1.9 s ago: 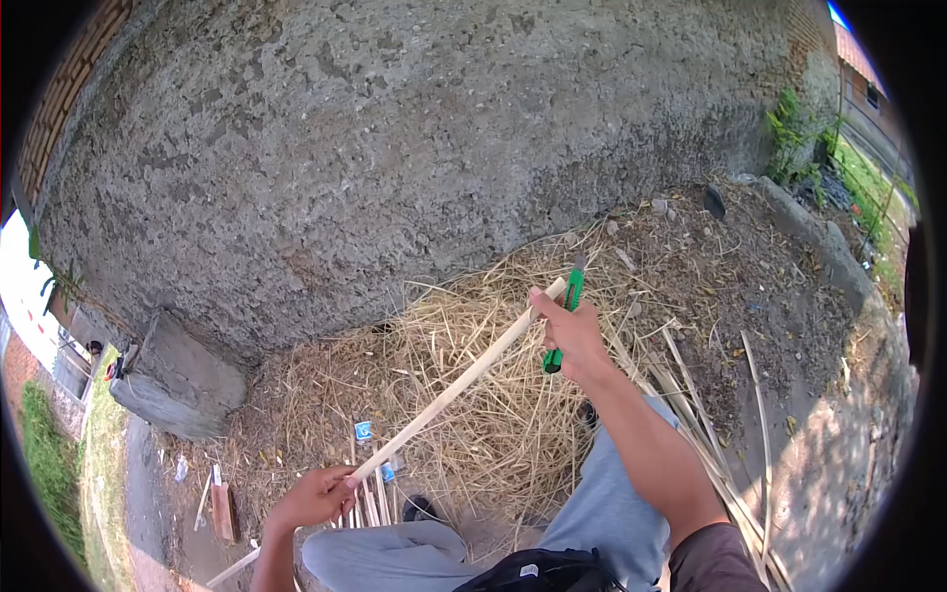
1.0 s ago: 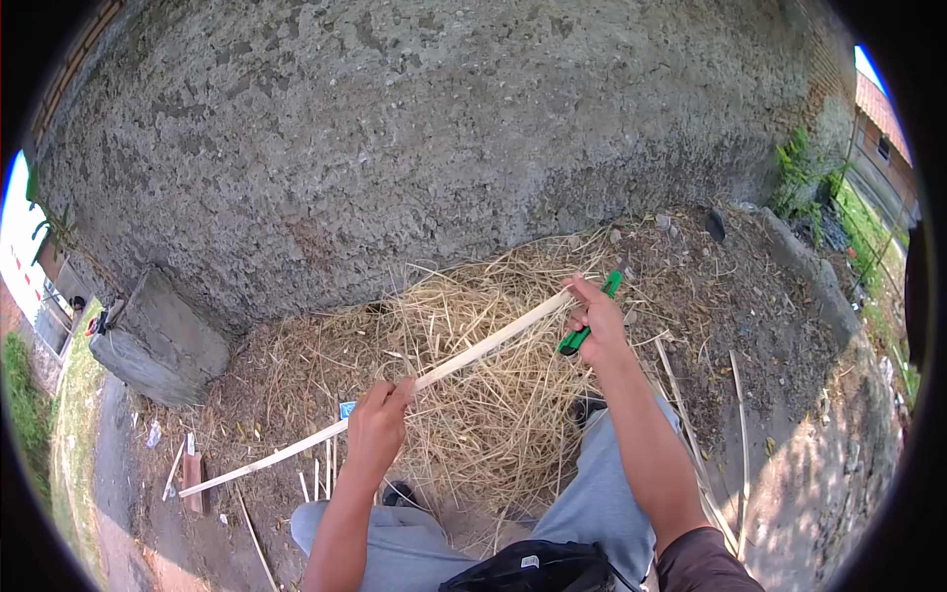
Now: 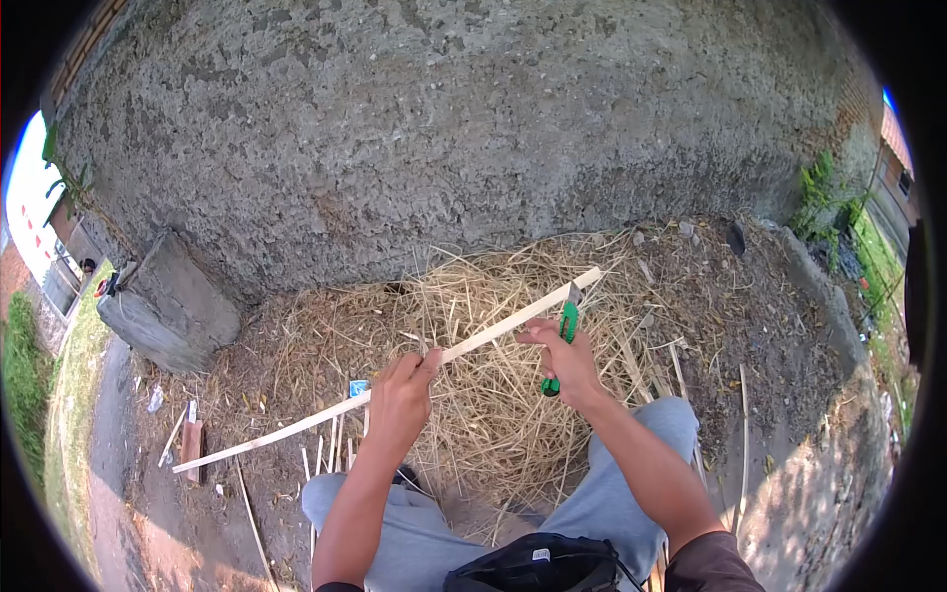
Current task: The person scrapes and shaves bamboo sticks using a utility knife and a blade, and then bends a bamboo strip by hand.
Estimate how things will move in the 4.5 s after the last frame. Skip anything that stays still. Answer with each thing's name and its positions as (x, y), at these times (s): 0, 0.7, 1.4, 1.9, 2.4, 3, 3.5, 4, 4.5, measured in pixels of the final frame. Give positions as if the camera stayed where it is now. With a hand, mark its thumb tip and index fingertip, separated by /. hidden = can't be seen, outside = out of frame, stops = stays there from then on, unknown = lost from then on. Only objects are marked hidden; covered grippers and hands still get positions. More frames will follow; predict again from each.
long bamboo strip: (397, 383) (440, 405) (476, 425) (474, 434) (480, 434) (499, 418) (508, 410) (483, 394) (490, 388)
green utility knife: (564, 339) (506, 360) (529, 356) (529, 365) (533, 364) (543, 363) (575, 319) (505, 407) (507, 404)
left hand: (429, 373)/(438, 354) (451, 404)/(451, 404) (484, 397)/(503, 402) (483, 395)/(505, 403) (486, 423)/(501, 430) (482, 394)/(501, 411) (481, 438)/(492, 459) (475, 419)/(481, 440) (473, 425)/(476, 446)
right hand: (540, 331)/(529, 328) (503, 367)/(503, 350) (506, 360)/(512, 377) (504, 357)/(509, 373) (510, 355)/(511, 374) (514, 359)/(518, 367) (564, 316)/(558, 338) (508, 413)/(508, 401) (508, 412)/(515, 399)

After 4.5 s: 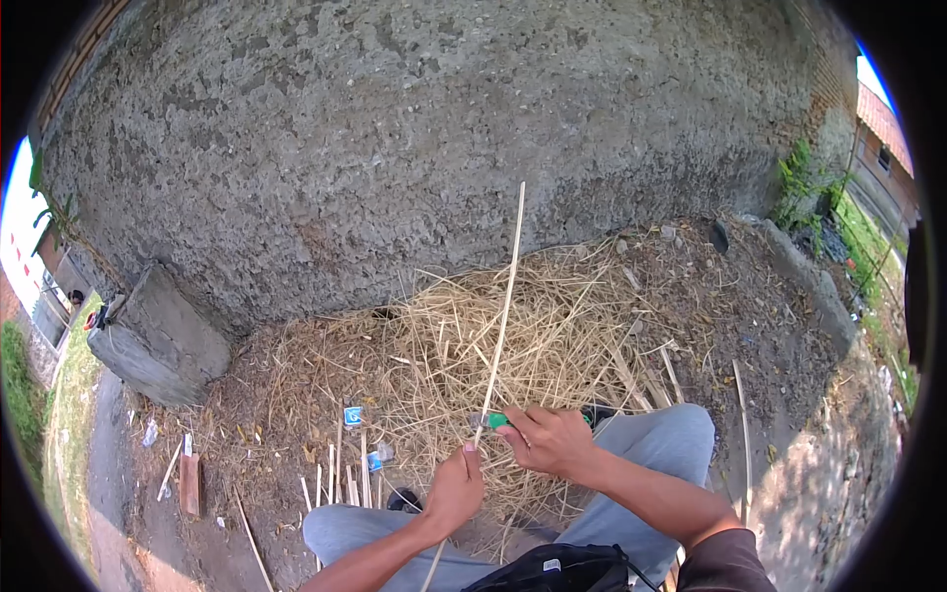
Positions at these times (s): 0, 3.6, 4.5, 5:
long bamboo strip: (485, 407) hidden (487, 514) (479, 491)
green utility knife: (503, 422) hidden (534, 376) (512, 391)

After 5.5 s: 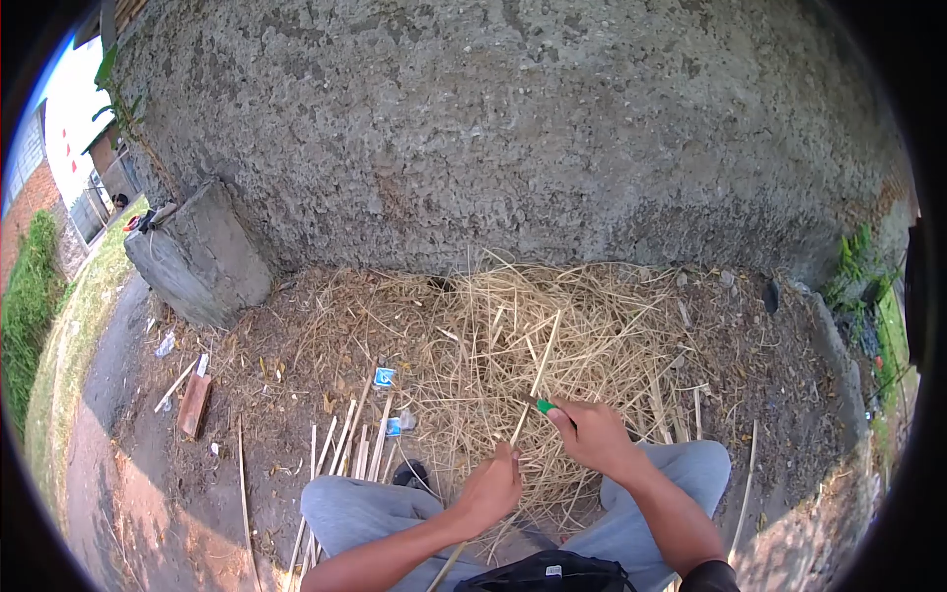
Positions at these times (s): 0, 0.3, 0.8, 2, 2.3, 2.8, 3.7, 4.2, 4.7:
long bamboo strip: (500, 471) (499, 467) (492, 477) (501, 463) (501, 464) (510, 484) (521, 481) (499, 465) (506, 463)
green utility knife: (549, 408) (540, 417) (562, 378) (545, 428) (534, 434) (630, 356) (631, 349) (548, 422) (551, 430)
left hand: (517, 457)/(509, 459) (513, 462)/(503, 462) (505, 482)/(495, 477) (505, 439)/(510, 458) (509, 447)/(512, 461) (510, 469)/(510, 491) (515, 467)/(513, 491) (507, 443)/(509, 465) (513, 441)/(514, 465)
right hand: (553, 413)/(553, 404) (543, 425)/(549, 412) (569, 383)/(578, 380) (543, 434)/(550, 424) (540, 446)/(545, 439) (621, 364)/(628, 367) (625, 356)/(630, 365) (550, 420)/(561, 419) (553, 437)/(560, 432)

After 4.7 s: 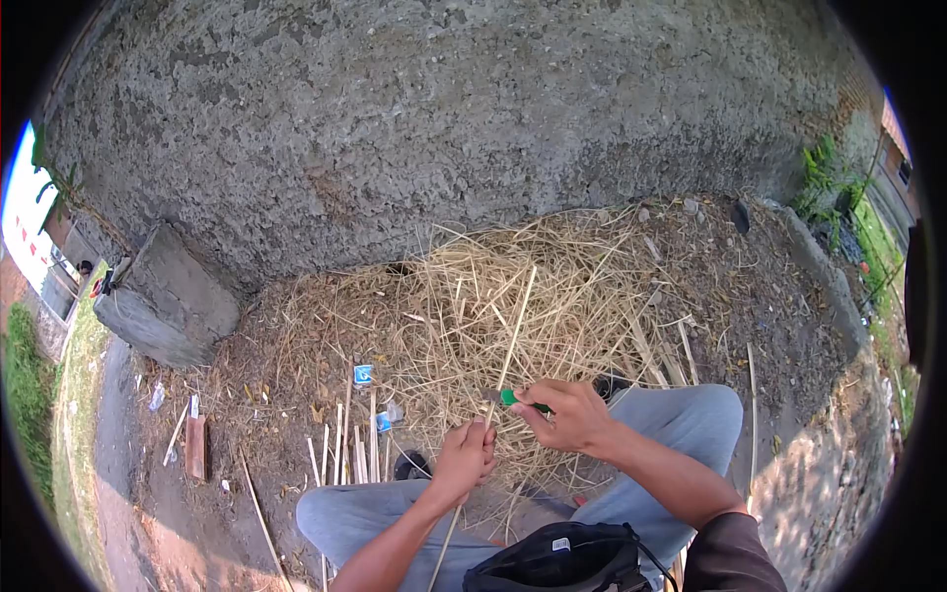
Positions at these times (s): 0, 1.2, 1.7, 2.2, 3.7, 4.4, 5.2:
long bamboo strip: (479, 441) (474, 447) (455, 444) (477, 439) stops
green utility knife: (516, 400) (503, 401) (565, 315) (512, 401) (548, 343) (542, 346) (528, 364)
left hand: (482, 418)/(488, 442) (473, 419)/(482, 442) (457, 428)/(462, 449) (477, 419)/(485, 441) (482, 426)/(476, 437) (485, 432)/(477, 442) (480, 428)/(475, 449)
right hand: (520, 407)/(527, 400) (504, 407)/(509, 401) (564, 318)/(571, 324) (512, 409)/(520, 403) (544, 348)/(549, 349) (538, 350)/(543, 353) (525, 372)/(535, 371)

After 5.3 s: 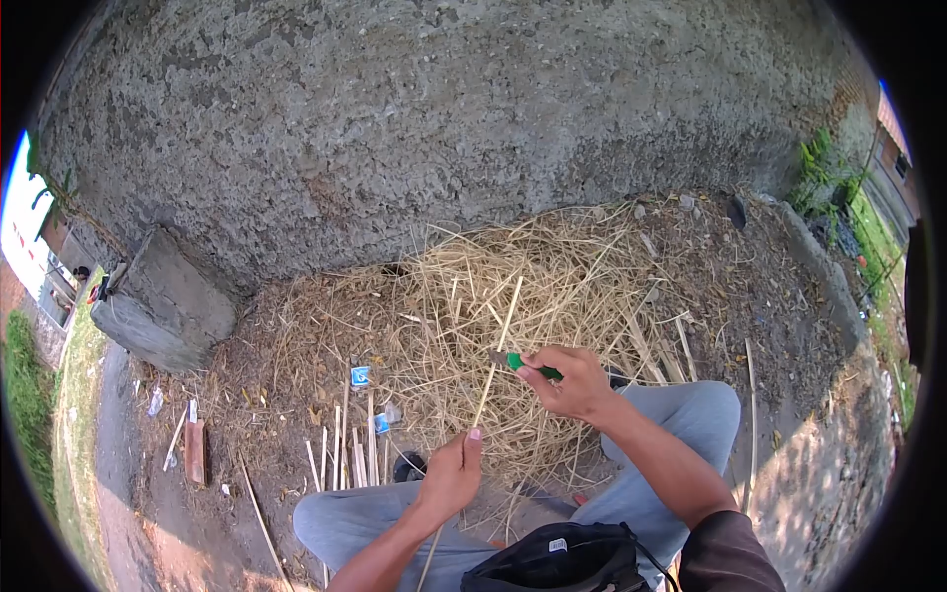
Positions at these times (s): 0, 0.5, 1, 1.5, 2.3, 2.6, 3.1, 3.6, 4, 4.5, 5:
long bamboo strip: (469, 443) (475, 462) (461, 438) (473, 439) (471, 459) (473, 470) (332, 379) (429, 199) (461, 186) (502, 188) (522, 197)
green utility knife: (524, 364) (589, 306) (532, 350) (527, 359) (568, 302) (563, 325) (536, 358) (550, 343) (545, 354) (556, 332) (565, 323)
left hand: (478, 432)/(473, 453) (477, 448)/(470, 470) (465, 427)/(476, 447) (468, 427)/(485, 440) (471, 452)/(474, 471) (478, 449)/(487, 466) (451, 351)/(434, 338) (536, 410)/(531, 398) (526, 425)/(526, 412) (521, 433)/(517, 416) (533, 433)/(521, 406)
right hand: (523, 370)/(533, 367) (575, 316)/(584, 319) (527, 357)/(538, 356) (525, 363)/(536, 361) (567, 302)/(576, 308) (553, 334)/(565, 318) (535, 369)/(544, 360) (527, 359)/(523, 355) (514, 372)/(507, 360) (523, 349)/(524, 330) (531, 341)/(530, 330)

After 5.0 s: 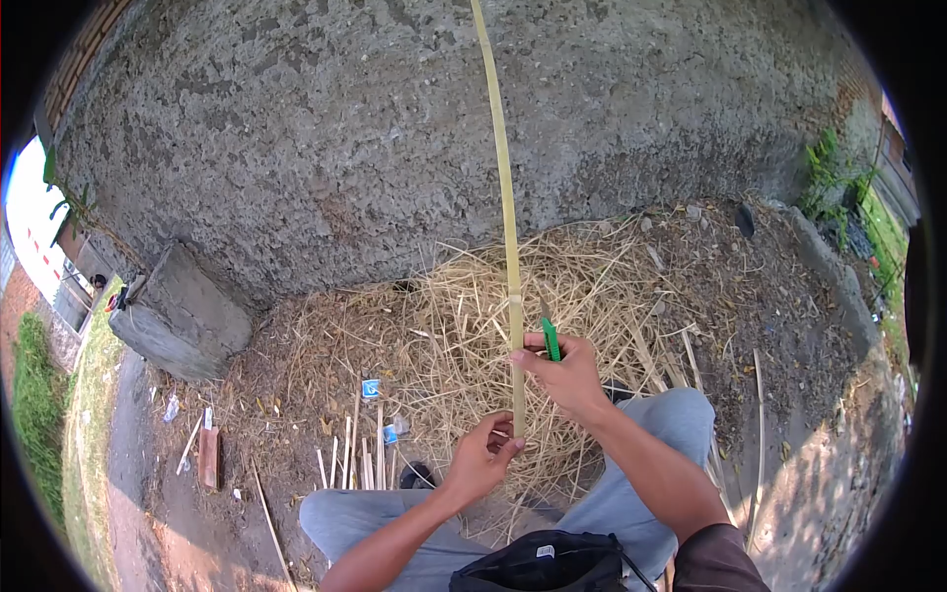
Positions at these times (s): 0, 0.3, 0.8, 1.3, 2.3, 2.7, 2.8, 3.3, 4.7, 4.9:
long bamboo strip: (509, 219) (553, 229) (557, 230) (529, 240) (509, 267) (510, 255) (510, 255) (566, 293) (576, 263) (578, 261)
green utility knife: (550, 339) (565, 331) (561, 337) (544, 351) (496, 411) (498, 407) (498, 403) (618, 305) (578, 309) (575, 321)
left hand: (521, 443)/(511, 417) (526, 452)/(505, 409) (511, 427)/(491, 397) (501, 408)/(501, 413) (499, 428)/(494, 430) (497, 429)/(488, 432) (493, 429)/(486, 430) (497, 479)/(486, 482) (453, 444)/(449, 463) (478, 450)/(464, 434)
right hand: (516, 356)/(517, 345) (528, 341)/(531, 332) (525, 346)/(527, 337) (508, 360)/(513, 344) (503, 423)/(498, 396) (500, 418)/(499, 396) (500, 414)/(499, 394) (608, 300)/(610, 293) (557, 292)/(546, 291) (551, 309)/(543, 302)

